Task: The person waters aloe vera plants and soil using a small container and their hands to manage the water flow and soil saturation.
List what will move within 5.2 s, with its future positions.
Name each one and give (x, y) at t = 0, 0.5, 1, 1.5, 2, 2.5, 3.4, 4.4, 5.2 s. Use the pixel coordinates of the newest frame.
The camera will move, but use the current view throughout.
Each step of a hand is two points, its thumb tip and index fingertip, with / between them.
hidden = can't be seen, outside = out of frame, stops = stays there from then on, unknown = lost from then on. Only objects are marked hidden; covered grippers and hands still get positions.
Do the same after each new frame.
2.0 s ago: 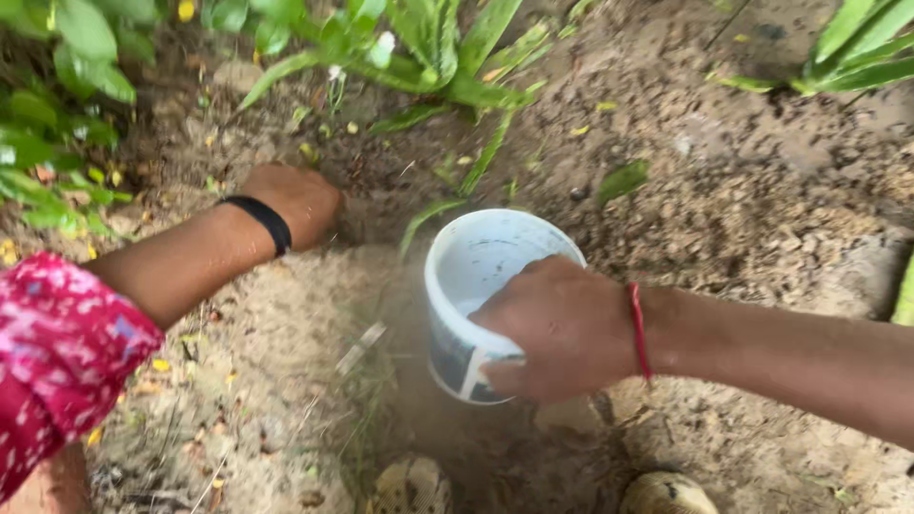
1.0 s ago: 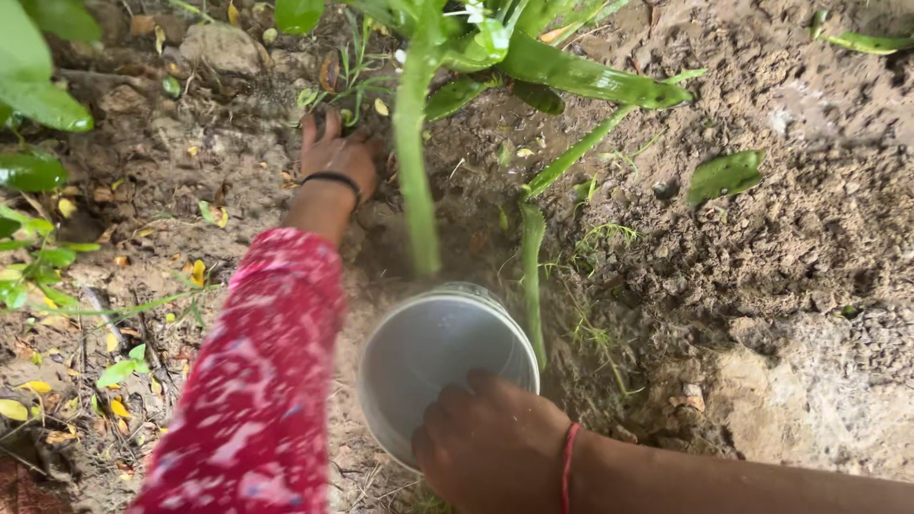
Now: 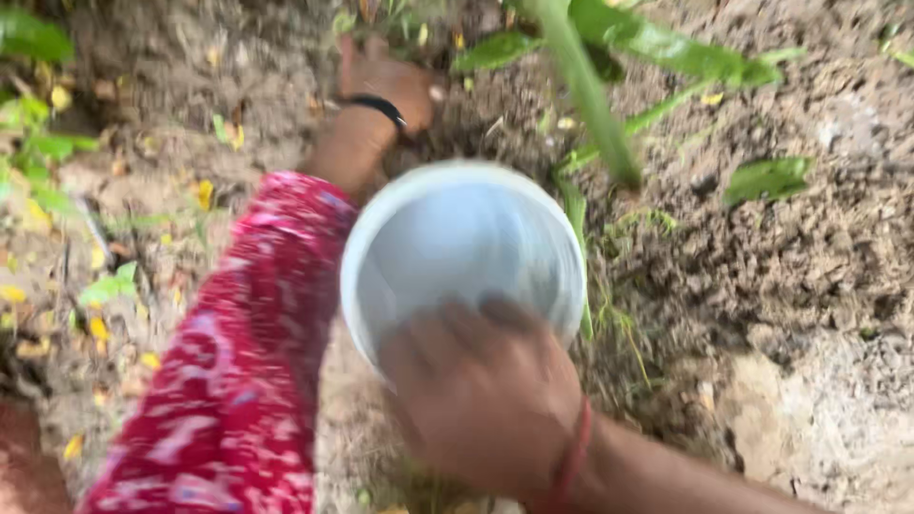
small blue and white plastic container: (463, 278) (380, 331) (459, 325) (445, 332) (442, 356) (469, 355) (428, 337) (390, 309) (373, 294)
bunch of grassy weeds: hidden hidden hidden hidden hidden hidden (210, 165) (135, 88) (101, 118)
left hand: (425, 108)/(421, 86) (365, 123)/(381, 101) (366, 143)/(366, 129) (361, 142)/(356, 140) (391, 156)/(389, 143) (377, 220)/(380, 193) (219, 166)/(199, 135) (137, 93)/(134, 84) (68, 109)/(78, 109)
right hand: (409, 394)/(416, 367) (355, 446)/(359, 425) (431, 442)/(423, 418) (428, 442)/(421, 416) (436, 459)/(420, 433) (437, 458)/(435, 424) (380, 434)/(394, 412) (352, 400)/(363, 375) (317, 379)/(334, 347)

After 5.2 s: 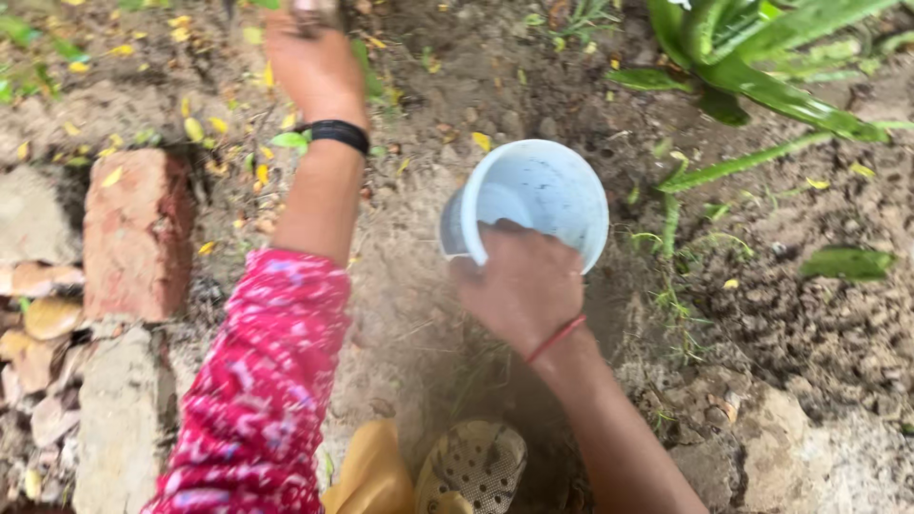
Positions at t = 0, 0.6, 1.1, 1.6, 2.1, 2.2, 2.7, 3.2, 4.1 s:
small blue and white plastic container: (524, 211) (500, 237) (501, 258) (509, 243) (586, 95) (627, 128) (638, 391) stops
bunch of grassy weeds: (326, 21) (303, 192) (353, 155) (370, 182) (521, 261) (521, 256) (500, 249) (493, 256) (486, 279)
left hand: (308, 7)/(313, 10) (289, 187)/(297, 184) (382, 190)/(381, 151) (378, 193)/(373, 189) (499, 338)/(538, 292) (488, 331)/(533, 290) (501, 299)/(510, 286) (512, 303)/(505, 296) (485, 317)/(506, 282)
right hand: (463, 263)/(473, 248) (465, 285)/(500, 283) (458, 304)/(488, 295) (473, 291)/(502, 287) (622, 131)/(645, 89) (641, 189)/(666, 164) (628, 454)/(629, 431) (558, 320)/(597, 322) (565, 323)/(601, 323)

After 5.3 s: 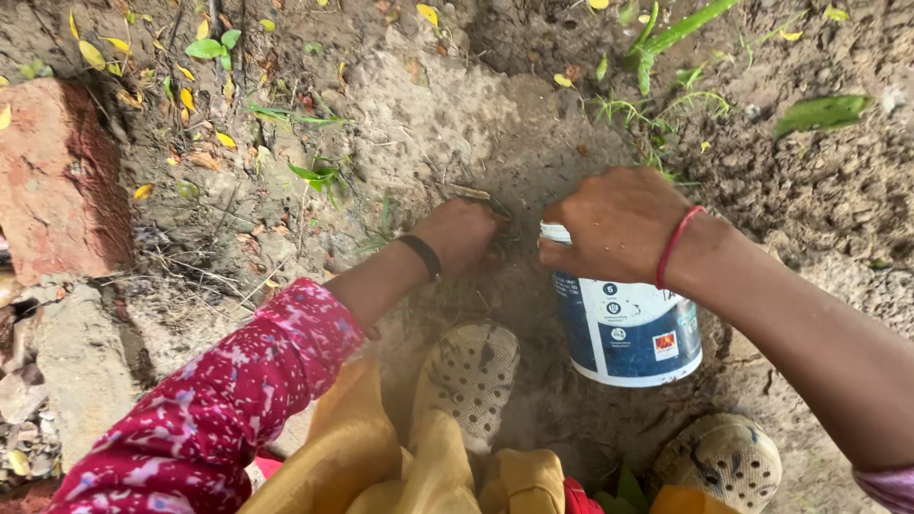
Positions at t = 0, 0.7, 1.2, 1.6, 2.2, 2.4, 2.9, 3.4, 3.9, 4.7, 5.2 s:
small blue and white plastic container: (626, 303) (618, 319) (655, 315) outside outside outside outside outside outside outside outside
bunch of grassy weeds: (464, 221) (435, 246) (418, 90) stops
left hand: (489, 256)/(480, 239) (455, 282)/(454, 262) (327, 226)/(333, 205) (624, 122)/(625, 117) (779, 166)/(783, 166) (758, 198)/(772, 197) (823, 162)/(811, 168) (821, 200)/(837, 183) (795, 171)/(773, 182) (771, 156)/(753, 156) (753, 145)/(736, 141)
right hand: (543, 253)/(569, 238) (551, 267)/(572, 260) (570, 281)/(583, 266) (873, 302)/(871, 254) outside outside outside outside outside outside outside

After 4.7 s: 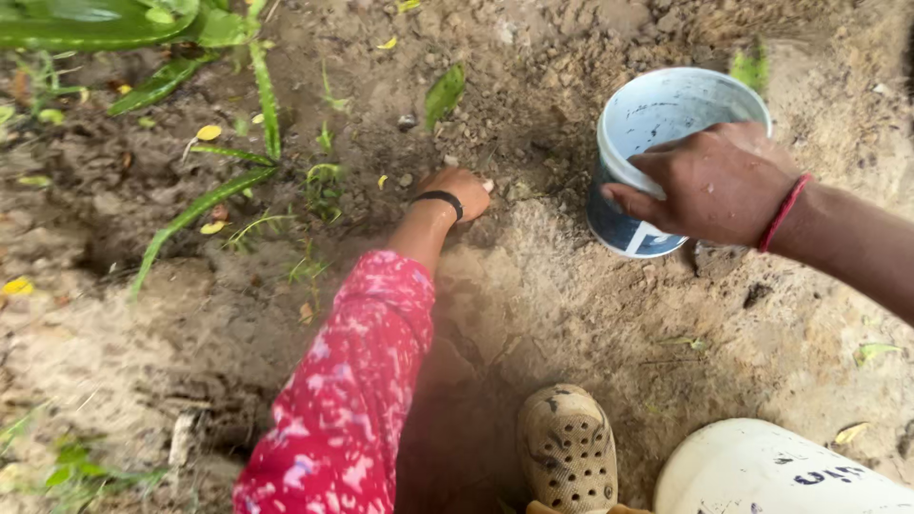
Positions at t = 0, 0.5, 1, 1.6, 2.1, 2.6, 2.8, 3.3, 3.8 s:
small blue and white plastic container: (668, 163) (668, 167) (693, 186) outside outside outside outside outside outside
large white plastic bucket: (778, 474) (778, 474) (778, 474) (778, 474) (778, 474) (778, 474) outside outside outside
left hand: (474, 198)/(468, 200) (453, 205)/(444, 203) (497, 208)/(505, 182) (779, 157)/(789, 141) outside outside outside outside outside
right hand: (617, 200)/(646, 183) (617, 201)/(650, 184) (643, 231)/(659, 197) outside outside outside outside outside outside/(817, 511)

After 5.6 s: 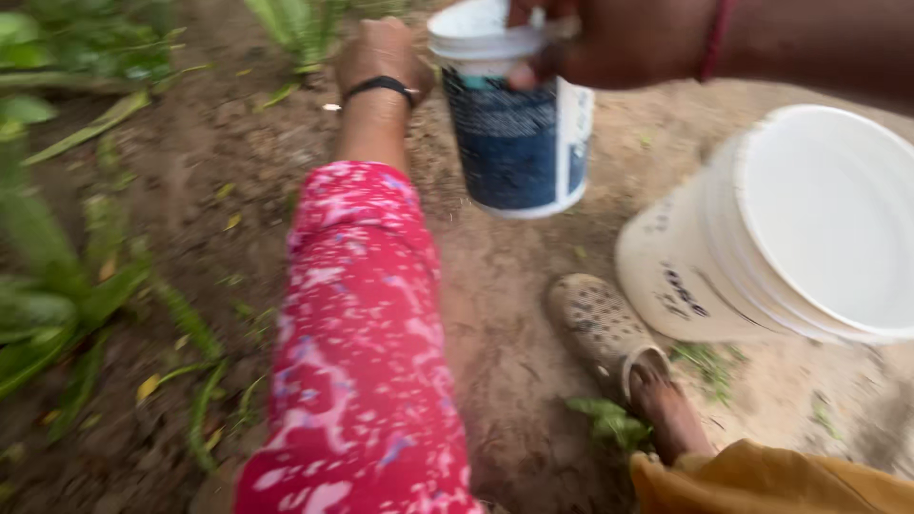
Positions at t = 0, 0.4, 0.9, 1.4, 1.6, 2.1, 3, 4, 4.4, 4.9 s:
small blue and white plastic container: (514, 111) (445, 173) (438, 119) (385, 155) (354, 167) (298, 163) (326, 161) (321, 144) (320, 173) (449, 128)
left hand: (405, 62)/(395, 53) (342, 78)/(340, 82) (282, 149)/(288, 137) (249, 193)/(258, 178) (203, 177)/(224, 186) (174, 180)/(197, 192) (176, 190)/(213, 190) (205, 201)/(216, 202) (223, 193)/(240, 195) (324, 154)/(314, 153)
right hand: (500, 88)/(502, 38) (452, 161)/(429, 126) (434, 129)/(405, 79) (343, 193)/(295, 150) (300, 216)/(259, 173) (249, 206)/(207, 157) (273, 202)/(232, 155) (288, 183)/(243, 137) (304, 210)/(265, 163) (454, 156)/(414, 117)

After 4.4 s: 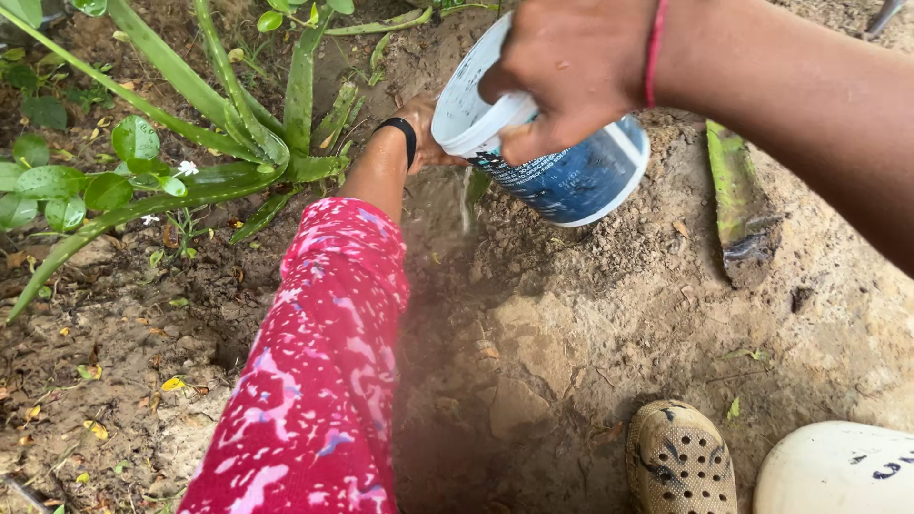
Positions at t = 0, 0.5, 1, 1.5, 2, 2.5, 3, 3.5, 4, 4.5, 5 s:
small blue and white plastic container: (546, 131) (683, 167) (714, 151) (741, 295) (745, 143) (849, 88) (847, 164) (867, 130) (703, 175) (701, 229) (705, 229)
left hand: (465, 117)/(473, 126) (555, 135)/(548, 130) (628, 102)/(631, 107) (532, 164)/(524, 167) (621, 125)/(607, 144) (549, 202)/(559, 186) (558, 216)/(547, 211) (557, 218)/(546, 229) (551, 233)/(528, 247) (545, 243)/(533, 247) (545, 266)/(525, 272)
right hand: (513, 150)/(513, 100) (668, 193)/(657, 140) (713, 213)/(770, 138) (719, 309)/(732, 265) (741, 182)/(779, 130) (840, 96)/(900, 52) (835, 164)/(877, 177) (830, 134)/(885, 161) (683, 208)/(711, 219) (663, 273)/(708, 283) (672, 273)/(714, 280)

